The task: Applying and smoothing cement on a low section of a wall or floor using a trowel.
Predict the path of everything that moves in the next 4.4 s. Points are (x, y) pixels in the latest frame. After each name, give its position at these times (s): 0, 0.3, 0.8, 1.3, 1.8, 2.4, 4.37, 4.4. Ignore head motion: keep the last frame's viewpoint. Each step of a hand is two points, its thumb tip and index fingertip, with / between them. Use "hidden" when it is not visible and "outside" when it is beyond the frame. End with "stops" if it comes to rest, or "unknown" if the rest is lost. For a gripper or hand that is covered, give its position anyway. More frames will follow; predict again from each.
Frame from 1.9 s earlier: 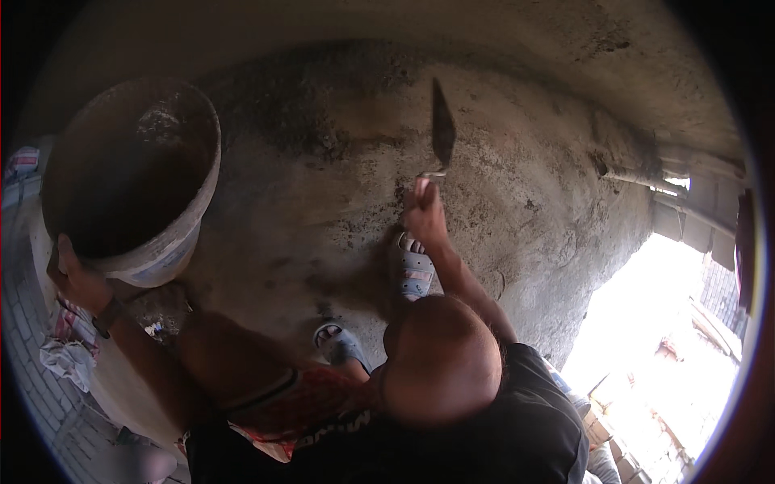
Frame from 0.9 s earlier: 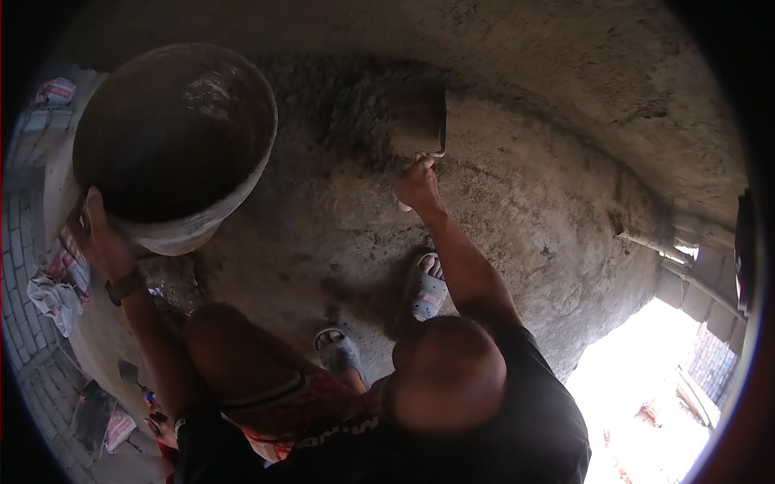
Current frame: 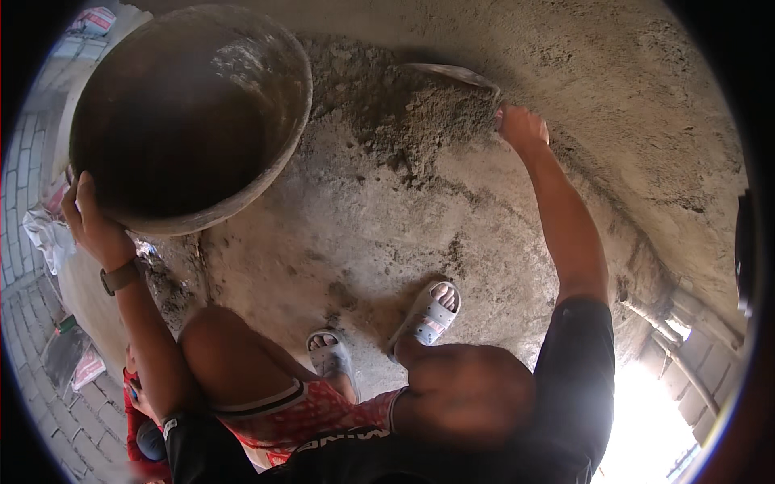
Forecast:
white plastic cement bucket: (190, 121) (179, 131) (192, 121) (179, 132) (189, 121) (192, 117) (179, 130) (177, 132)
pointed metal trowel: (464, 77) (474, 107) (466, 80) (484, 122) (502, 105) (483, 97) (481, 190) (466, 183)
left hand: (92, 183)/(85, 169) (88, 201)/(86, 191) (96, 188)/(84, 173) (95, 209)/(79, 194) (89, 191)/(81, 179) (99, 189)/(84, 169) (98, 205)/(82, 191) (97, 204)/(81, 191)
right hand: (504, 120)/(505, 114) (507, 151)/(509, 144) (512, 122)/(511, 116) (522, 164)/(523, 157) (540, 158)/(542, 151) (524, 141)/(523, 135) (499, 208)/(495, 214) (482, 196)/(479, 203)

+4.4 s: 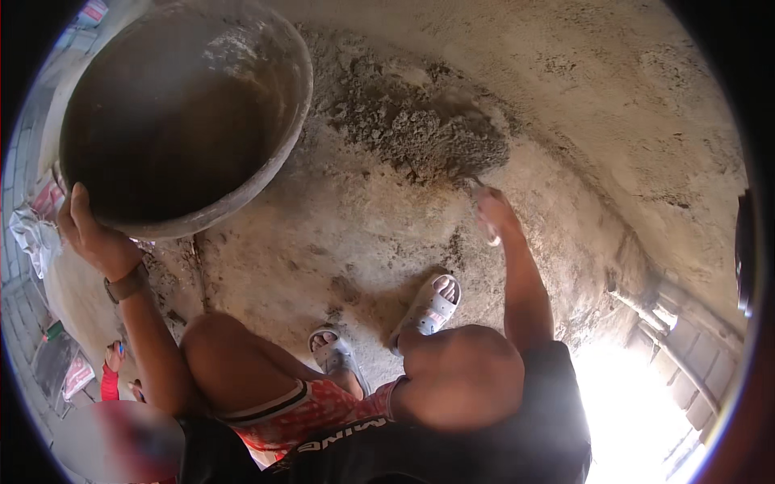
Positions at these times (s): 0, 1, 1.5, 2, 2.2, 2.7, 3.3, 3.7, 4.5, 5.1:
white plastic cement bucket: (185, 117) (170, 132) (151, 112) (156, 120) (146, 127) stops
pointed metal trowel: (467, 179) (559, 115) (517, 159) (525, 165) (438, 132) (460, 73) (464, 79) (498, 108) (441, 99) (415, 47)
left hand: (94, 195)/(77, 179) (82, 143)/(79, 149) (62, 144)/(76, 134) (81, 156)/(85, 153) (75, 166)/(77, 164) stops
right hand: (483, 192)/(479, 199) (564, 191)/(554, 209) (480, 201)/(485, 199) (480, 202)/(493, 193) (423, 189)/(441, 179) (491, 119)/(496, 107) (500, 126)/(502, 116) (519, 156)/(522, 142) (471, 150)/(475, 142) (435, 92)/(451, 86)

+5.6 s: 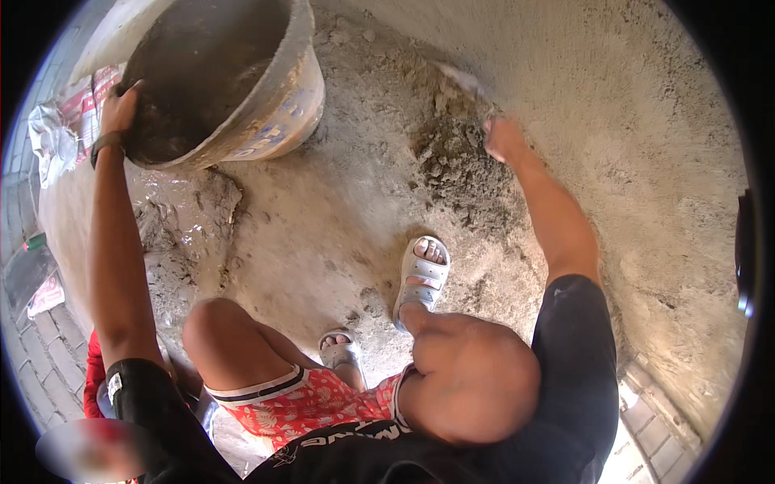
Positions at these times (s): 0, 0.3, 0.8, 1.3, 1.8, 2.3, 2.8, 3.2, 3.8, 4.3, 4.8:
white plastic cement bucket: (223, 80) (227, 78) (226, 89) (230, 92) (232, 93) (235, 91) (232, 90) (237, 89) (230, 88) (228, 84) (226, 82)
pointed metal trowel: (466, 85) (455, 128) (471, 80) (456, 66) (396, 24) (479, 122) (396, 29) (459, 92) (457, 84) (435, 64) (427, 50)
right hand: (489, 138)/(488, 136) (497, 180)/(494, 170) (500, 125)/(502, 122) (474, 119)/(485, 111) (423, 58)/(431, 54) (505, 167)/(511, 159) (418, 60)/(426, 57) (487, 138)/(492, 127) (482, 127)/(486, 120) (457, 107)/(462, 99) (458, 96)/(462, 90)

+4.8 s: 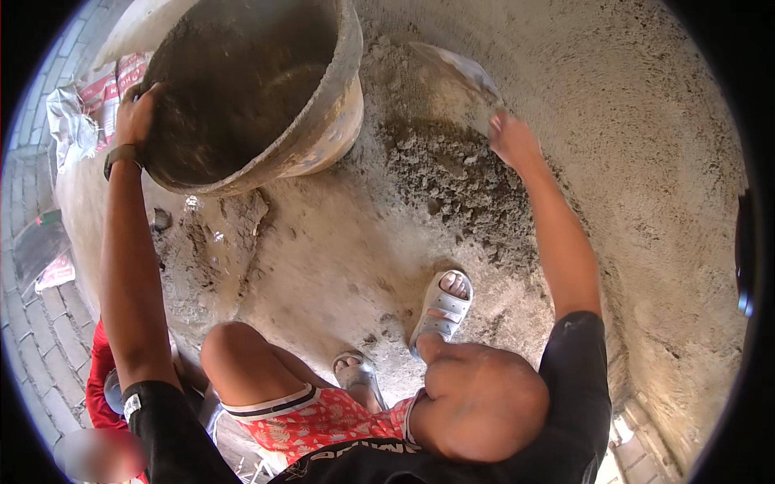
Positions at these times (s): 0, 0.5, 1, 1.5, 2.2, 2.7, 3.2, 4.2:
white plastic cement bucket: (254, 92) (253, 87) (252, 92) (193, 77) (170, 102) stops
pointed metal trowel: (467, 75) (408, 43) (424, 73) (457, 76) (344, 1) (315, 29) outside outside
left hand: (159, 82)/(148, 86) (158, 88)/(153, 91) (145, 98)/(149, 101) (120, 141)/(126, 131) (115, 132)/(102, 133) (120, 134)/(108, 128) stops
right hand: (495, 129)/(499, 122) (443, 87)/(440, 76) (451, 133)/(455, 130) (484, 142)/(487, 135) (366, 28)/(377, 24) (352, 48)/(356, 40) (354, 11)/(362, 10) (352, 12)/(362, 10)

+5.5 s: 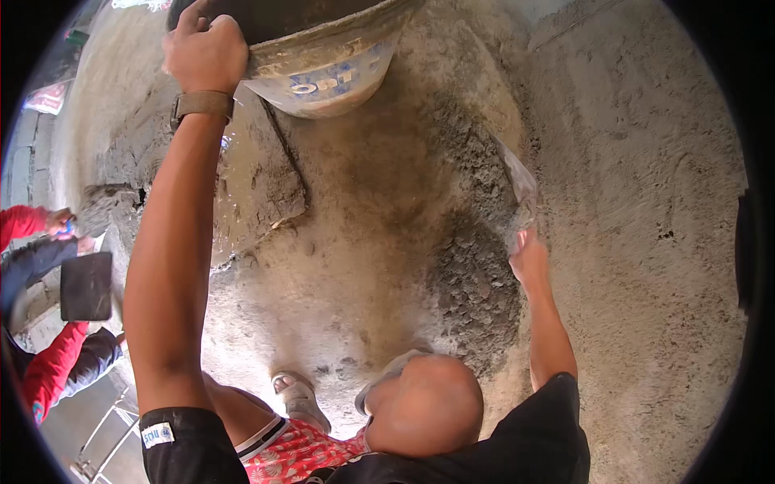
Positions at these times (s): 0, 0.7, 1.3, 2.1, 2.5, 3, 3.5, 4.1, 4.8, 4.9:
white plastic cement bucket: (305, 46) (300, 47) (299, 34) outside (308, 15) (313, 24) (291, 5) (306, 4) (323, 13) (326, 16)
pointed metal trowel: (522, 185) (522, 215) (499, 144) (470, 408) (472, 325) (531, 312) outside (536, 330) (543, 297) (545, 292)
left hand: (218, 21)/outside (220, 22)/outside (242, 12)/outside outside outside (266, 7)/outside (252, 16)/outside outside stops
right hand: (519, 237)/(526, 226) (516, 269)/(521, 262) (514, 202)/(516, 188) (436, 423)/(435, 423) (451, 334)/(453, 337) (506, 361)/(501, 353) (318, 27)/(328, 29) (497, 359)/(499, 356) (509, 333)/(517, 329) (515, 326)/(522, 322)

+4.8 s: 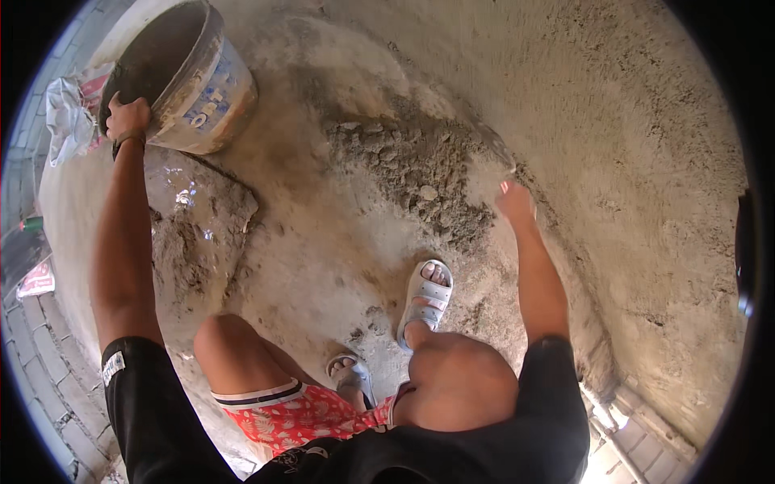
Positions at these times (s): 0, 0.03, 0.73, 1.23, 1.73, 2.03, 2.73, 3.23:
white plastic cement bucket: (182, 80) (185, 80) (163, 88) (160, 88) (158, 89) (157, 86) (166, 90) (190, 78)
pointed metal trowel: (496, 148) (495, 144) (494, 261) (440, 194) (454, 162) (329, 55) (419, 70) (512, 221)
left hand: (132, 100)/(111, 94) (135, 100)/(114, 93) (139, 111)/(119, 101) (144, 107)/(124, 98) (149, 106)/(128, 96) (149, 100)/(128, 92) (140, 98)/(112, 96) (134, 100)/(114, 95)
right hand: (493, 198)/(499, 191) (494, 189)/(500, 184) (482, 283)/(482, 285) (440, 216)/(441, 223) (474, 193)/(473, 205) (389, 81)/(380, 94) (446, 140)/(454, 139) (466, 256)/(475, 254)

